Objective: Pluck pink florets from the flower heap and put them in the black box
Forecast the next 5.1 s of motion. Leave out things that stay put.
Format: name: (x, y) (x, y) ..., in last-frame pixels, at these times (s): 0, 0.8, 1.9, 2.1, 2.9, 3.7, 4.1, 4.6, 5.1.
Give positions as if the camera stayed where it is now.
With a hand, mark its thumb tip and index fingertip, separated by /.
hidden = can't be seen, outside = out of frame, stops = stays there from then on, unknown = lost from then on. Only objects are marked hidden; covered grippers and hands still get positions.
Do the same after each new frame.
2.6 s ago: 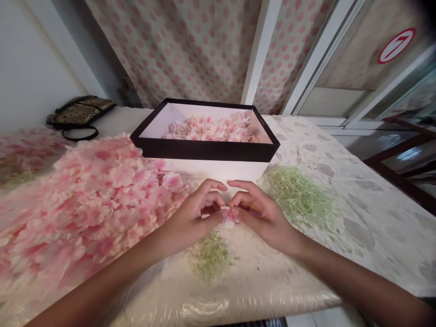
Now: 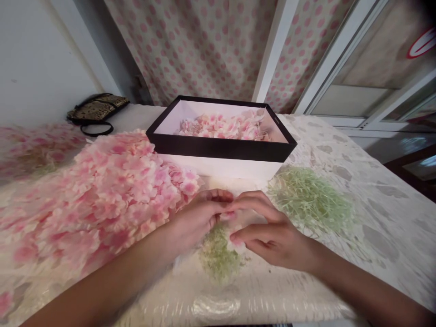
pink fabric floret: (230, 214) (247, 206) (246, 207) (246, 207) (238, 196) (233, 192) stops
left hand: (237, 210)/(235, 202) (254, 215)/(245, 215) (244, 212)/(245, 214) (243, 210)/(246, 215) (235, 198)/(239, 203) (228, 196)/(232, 201) stops
right hand: (242, 233)/(235, 248) (247, 210)/(250, 190) (250, 205)/(252, 185) (250, 205)/(253, 183) (251, 201)/(248, 188) (243, 231)/(248, 234) (242, 228)/(230, 222) (248, 221)/(245, 217) (251, 206)/(251, 208)

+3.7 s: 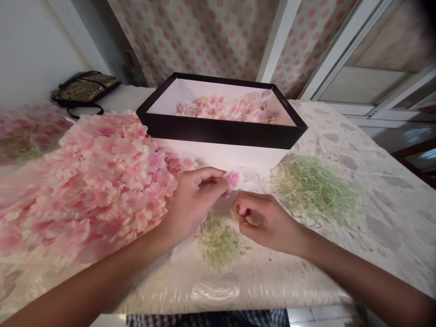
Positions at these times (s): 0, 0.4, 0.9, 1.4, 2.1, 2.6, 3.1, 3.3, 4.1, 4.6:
pink fabric floret: (233, 180) (234, 182) (233, 181) (233, 180) (233, 181) (232, 180) (233, 182) (233, 182) (234, 182) (240, 189)
left hand: (228, 184)/(232, 190) (230, 186)/(233, 191) (229, 185)/(234, 189) (228, 184)/(232, 188) (227, 185)/(233, 189) (227, 184)/(232, 188) (228, 184)/(232, 189) (228, 186)/(232, 190) (227, 186)/(232, 191) (238, 191)/(241, 198)
right hand: (243, 220)/(248, 224) (242, 218)/(229, 211) (248, 210)/(246, 207) (252, 195)/(252, 198) (247, 201)/(246, 203) (248, 201)/(245, 203) (242, 211)/(242, 221) (245, 203)/(243, 205) (249, 193)/(255, 200) (250, 194)/(248, 194)

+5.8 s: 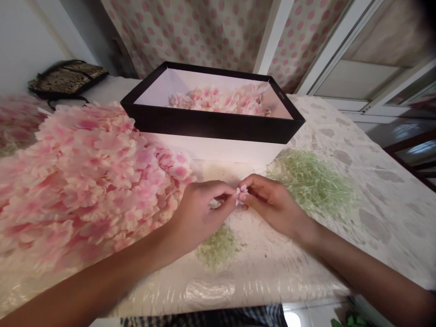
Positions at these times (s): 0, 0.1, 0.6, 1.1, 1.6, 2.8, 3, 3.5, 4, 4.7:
pink fabric floret: (241, 195) (242, 195) (276, 172) (287, 171) (272, 190) (257, 231) (242, 185) (240, 172) stops
thin green plastic stem: hidden hidden hidden (263, 189) (253, 199) (250, 218) hidden hidden hidden hidden
left hand: (233, 197)/(239, 202) (234, 196)/(240, 202) (233, 183)/(238, 192) (241, 198)/(256, 191) (247, 205)/(248, 204) (242, 225)/(248, 237) (232, 189)/(241, 197) (221, 182)/(244, 173) (195, 163)/(209, 160) (180, 154)/(194, 152)
right hand: (237, 196)/(241, 197) (237, 196)/(243, 200) (282, 170)/(282, 175) (287, 172)/(289, 183) (268, 194)/(269, 196) (268, 224)/(261, 243) (269, 189)/(261, 186) (224, 209)/(219, 208) (241, 206)/(232, 212) (240, 208)/(226, 211)

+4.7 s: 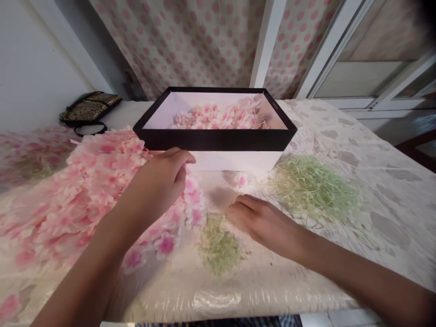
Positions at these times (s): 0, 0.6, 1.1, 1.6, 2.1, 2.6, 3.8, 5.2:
pink fabric floret: hidden (197, 177) (230, 198) (232, 197) (235, 203) (235, 207) (239, 197) (231, 187)
pink fabric floret: hidden hidden hidden (231, 188) (214, 186) (210, 178) (238, 195) hidden
left hand: (185, 168)/(197, 165) (206, 180)/(208, 174) (235, 198)/(235, 179) (229, 197)/(227, 179) (214, 182)/(214, 171) (210, 175)/(215, 176) (237, 199)/(239, 197) (228, 188)/(230, 189)
right hand: (244, 215)/(230, 219) (237, 215)/(236, 222) (236, 203)/(235, 185) (237, 202)/(235, 193) (232, 204)/(234, 202) (233, 209)/(237, 211) (240, 202)/(246, 200) (248, 217)/(251, 225)

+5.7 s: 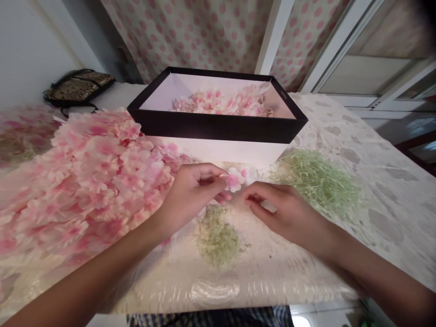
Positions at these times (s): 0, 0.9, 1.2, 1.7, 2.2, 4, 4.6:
pink fabric floret: (244, 174) (244, 174) (244, 174) hidden hidden hidden (256, 180)
pink fabric floret: (233, 180) (242, 197) (243, 197) (252, 176) (248, 181) hidden (256, 194)
thin green plastic stem: hidden hidden hidden hidden hidden (244, 182) (236, 191)
left hand: (232, 181)/(233, 183) (241, 196)/(245, 197) (242, 196)/(246, 199) (214, 160)/(215, 177) (219, 167)/(220, 182) (229, 195)/(249, 193) (246, 199)/(244, 206)
right hand: (250, 199)/(244, 205) (244, 199)/(250, 203) (243, 195)/(246, 185) (260, 178)/(255, 178) (254, 184)/(248, 183) unknown

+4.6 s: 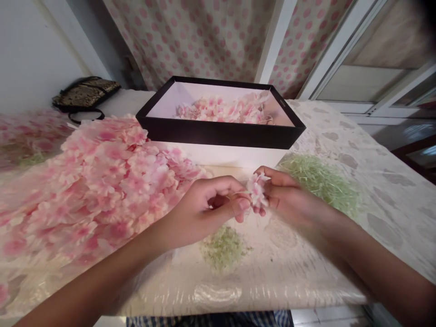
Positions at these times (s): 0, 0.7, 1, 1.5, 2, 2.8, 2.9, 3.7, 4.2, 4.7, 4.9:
pink fabric floret: (258, 197) (271, 227) (269, 236) (264, 249) (262, 256) hidden hidden hidden hidden hidden hidden
pink fabric floret: hidden hidden hidden hidden hidden hidden (203, 181) (241, 184) (249, 188) (254, 190) (244, 200)
pink fabric floret: hidden hidden hidden hidden hidden hidden hidden hidden (228, 186) (235, 204) (234, 205)
thin green plastic stem: (238, 194) (257, 221) (256, 229) hidden hidden hidden hidden hidden hidden hidden hidden
left hand: (248, 202)/(247, 209) (251, 227)/(238, 248) (252, 236)/(242, 255) (244, 248)/(245, 262) (244, 253)/(250, 271) (194, 183)/(200, 183) (200, 190)/(203, 184) (233, 189)/(239, 171) (232, 184)/(229, 163) (228, 184)/(229, 156) (235, 191)/(237, 159)
right hand: (255, 182)/(258, 184) (271, 223)/(262, 233) (275, 233)/(265, 243) (273, 237)/(260, 255) (270, 237)/(261, 264) (272, 181)/(252, 169) (266, 185)/(247, 177) (241, 187)/(240, 170) (247, 189)/(249, 188) (250, 194)/(254, 190) (245, 204)/(252, 199)

